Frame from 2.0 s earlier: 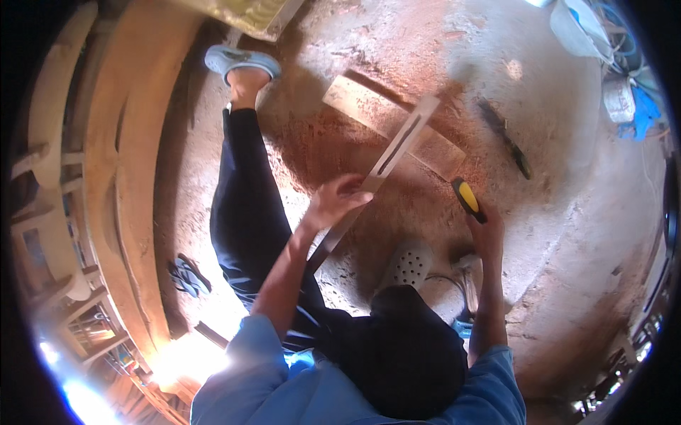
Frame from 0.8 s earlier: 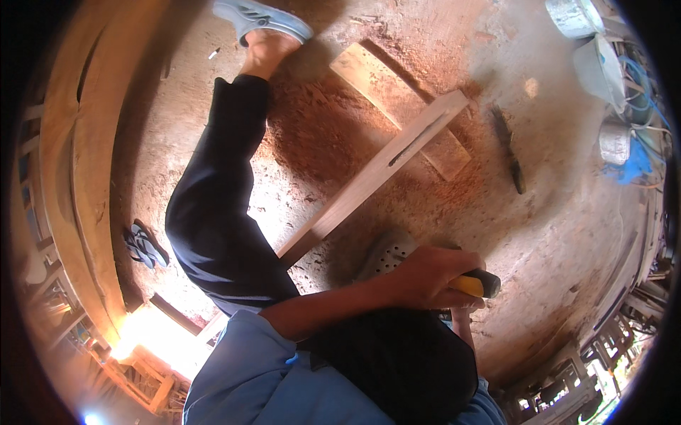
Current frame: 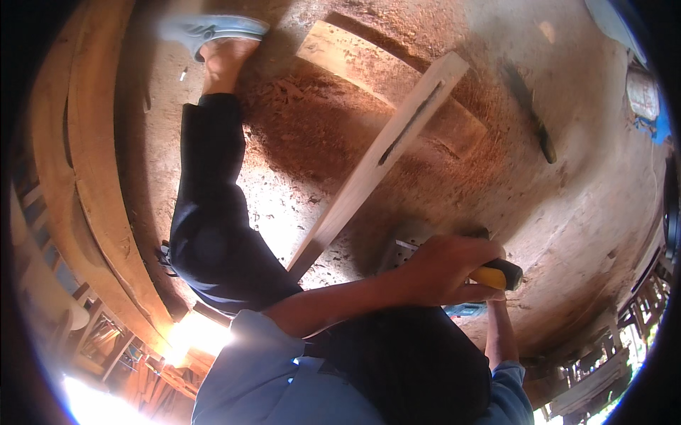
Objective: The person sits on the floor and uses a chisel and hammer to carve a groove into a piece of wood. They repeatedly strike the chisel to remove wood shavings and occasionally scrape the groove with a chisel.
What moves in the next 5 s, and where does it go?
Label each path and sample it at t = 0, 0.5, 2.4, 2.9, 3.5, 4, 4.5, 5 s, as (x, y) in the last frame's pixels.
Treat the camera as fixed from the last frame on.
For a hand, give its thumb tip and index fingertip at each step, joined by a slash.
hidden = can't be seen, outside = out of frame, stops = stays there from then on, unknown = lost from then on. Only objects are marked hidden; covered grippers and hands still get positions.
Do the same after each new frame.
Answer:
chisel with yellow and black handle: (468, 270) (470, 285) hidden (241, 108) (183, 138) (287, 152) (314, 139) (317, 141)
hammer with wooden handle: (479, 237) (477, 237) (472, 254) stops
left hand: (494, 298)/(494, 262) (487, 314)/(497, 280) unknown
right hand: (469, 258)/(477, 256) (467, 257)/(477, 254) (464, 260)/(471, 255) (463, 259)/(472, 255) (464, 252)/(474, 249) (457, 251)/(470, 250) stops

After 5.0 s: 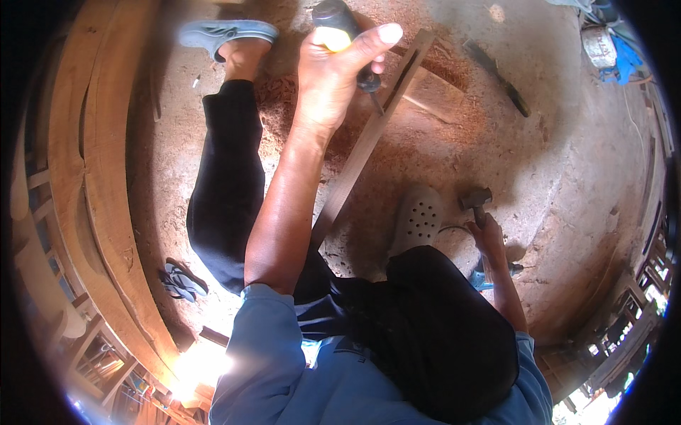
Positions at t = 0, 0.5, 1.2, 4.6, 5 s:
chisel with yellow and black handle: (355, 58) (382, 43) (403, 38) (401, 97) (400, 103)
hammer with wooden handle: (480, 216) (508, 183) (610, 56) (496, 173) (487, 189)
left hand: (385, 31)/(378, 44) (437, 42)/(409, 48) (458, 51)/(433, 41) (437, 88)/(408, 91) (430, 110)/(418, 107)
right hand: (469, 224)/(479, 224) (494, 187)/(498, 185) unknown

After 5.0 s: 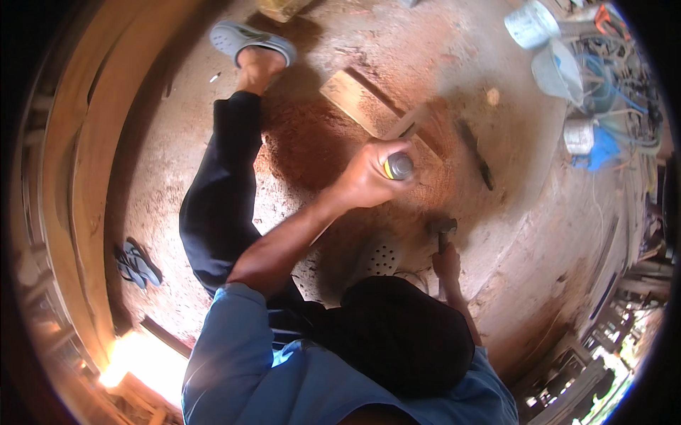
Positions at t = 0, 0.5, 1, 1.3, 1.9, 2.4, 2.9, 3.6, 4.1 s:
chisel with yellow and black handle: (396, 165) (386, 153) (382, 155) (384, 143) (387, 161) (385, 157) (388, 171) (458, 231) (431, 208)
hammer with wooden handle: (443, 244) (441, 242) (441, 241) (443, 239) (443, 241) (442, 243) (441, 243) (447, 288) (445, 284)
left hand: (417, 175)/(409, 171) (414, 179)/(398, 164) (414, 169)/(398, 163) (411, 180)/(398, 164) (424, 162)/(409, 158) (417, 151)/(397, 152) (421, 190)/(411, 178) (469, 253)/(479, 233) (451, 228)/(455, 213)

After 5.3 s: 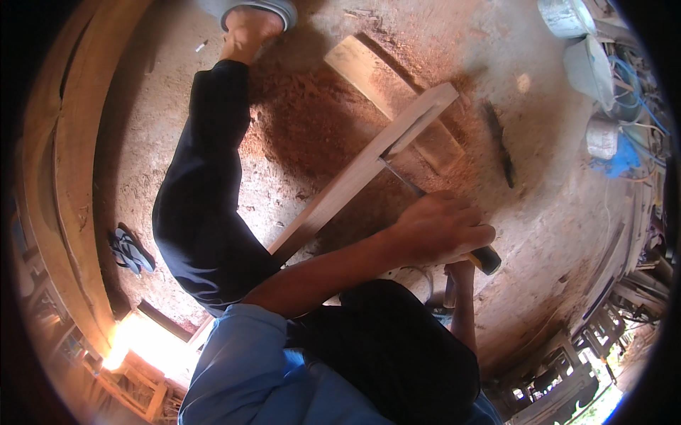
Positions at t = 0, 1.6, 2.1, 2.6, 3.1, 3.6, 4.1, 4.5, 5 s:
chisel with yellow and black handle: (449, 222) (430, 156) (422, 149) (426, 149) (424, 149) (418, 154) hidden outside (467, 16)
hammer with wooden handle: (451, 282) hidden (481, 172) hidden (464, 226) (443, 234) (437, 230) (433, 233) (434, 242)
left hand: (470, 248)/(475, 235) (458, 200)/(445, 172) (449, 212)/(463, 164) (453, 191)/(445, 167) (453, 199)/(440, 171) (452, 146)/(436, 146) unknown

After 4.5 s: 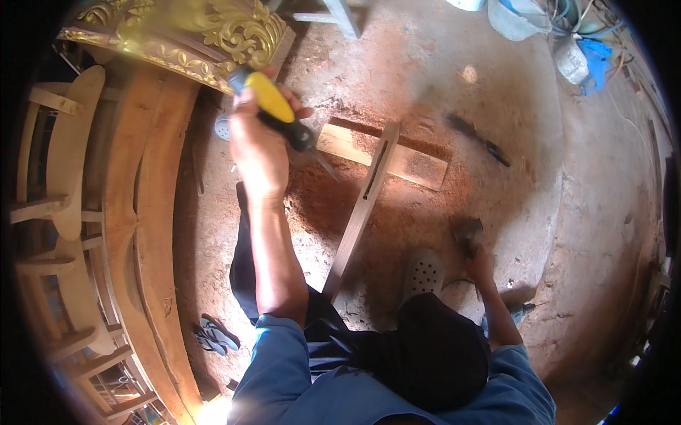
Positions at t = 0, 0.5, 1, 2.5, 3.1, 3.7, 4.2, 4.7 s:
chisel with yellow and black handle: (281, 117) (340, 85) (353, 86) (363, 84) (364, 93) (378, 98) (396, 98) (399, 108)
hammer with wooden handle: (470, 245) (473, 252) (474, 256) (453, 25) outside (404, 78) outside (574, 33)
left hand: (246, 89)/(277, 70) (351, 54)/(338, 55) (361, 57)/(354, 57) (384, 78)/(375, 75) (389, 90)/(382, 82) (405, 97)/(400, 85) (422, 103)/(412, 94) (422, 115)/(412, 110)
right hand: (467, 257)/(474, 248) (470, 261)/(476, 254) (470, 264)/(478, 254) (389, 12)/(407, 11) outside (412, 109)/(412, 92) (431, 52)/(428, 29) (525, 34)/(530, 40)

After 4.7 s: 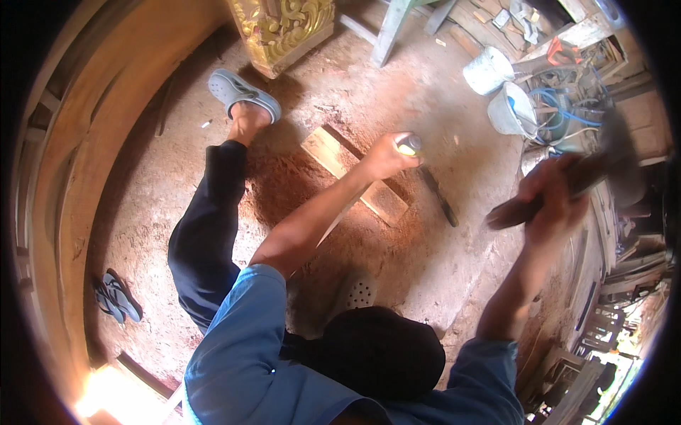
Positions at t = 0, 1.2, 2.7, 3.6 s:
chisel with yellow and black handle: (405, 149) (388, 156) (428, 208) (426, 201)
hammer with wooden handle: (575, 178) (399, 290) (399, 284) (423, 283)
left hand: (421, 163)/(414, 155) (410, 156)/(400, 155) (434, 222)/(442, 205) (443, 224)/(445, 207)
right hand: (549, 165)/(550, 169) (397, 302)/(402, 298) (394, 296)/(401, 292) (411, 292)/(415, 292)

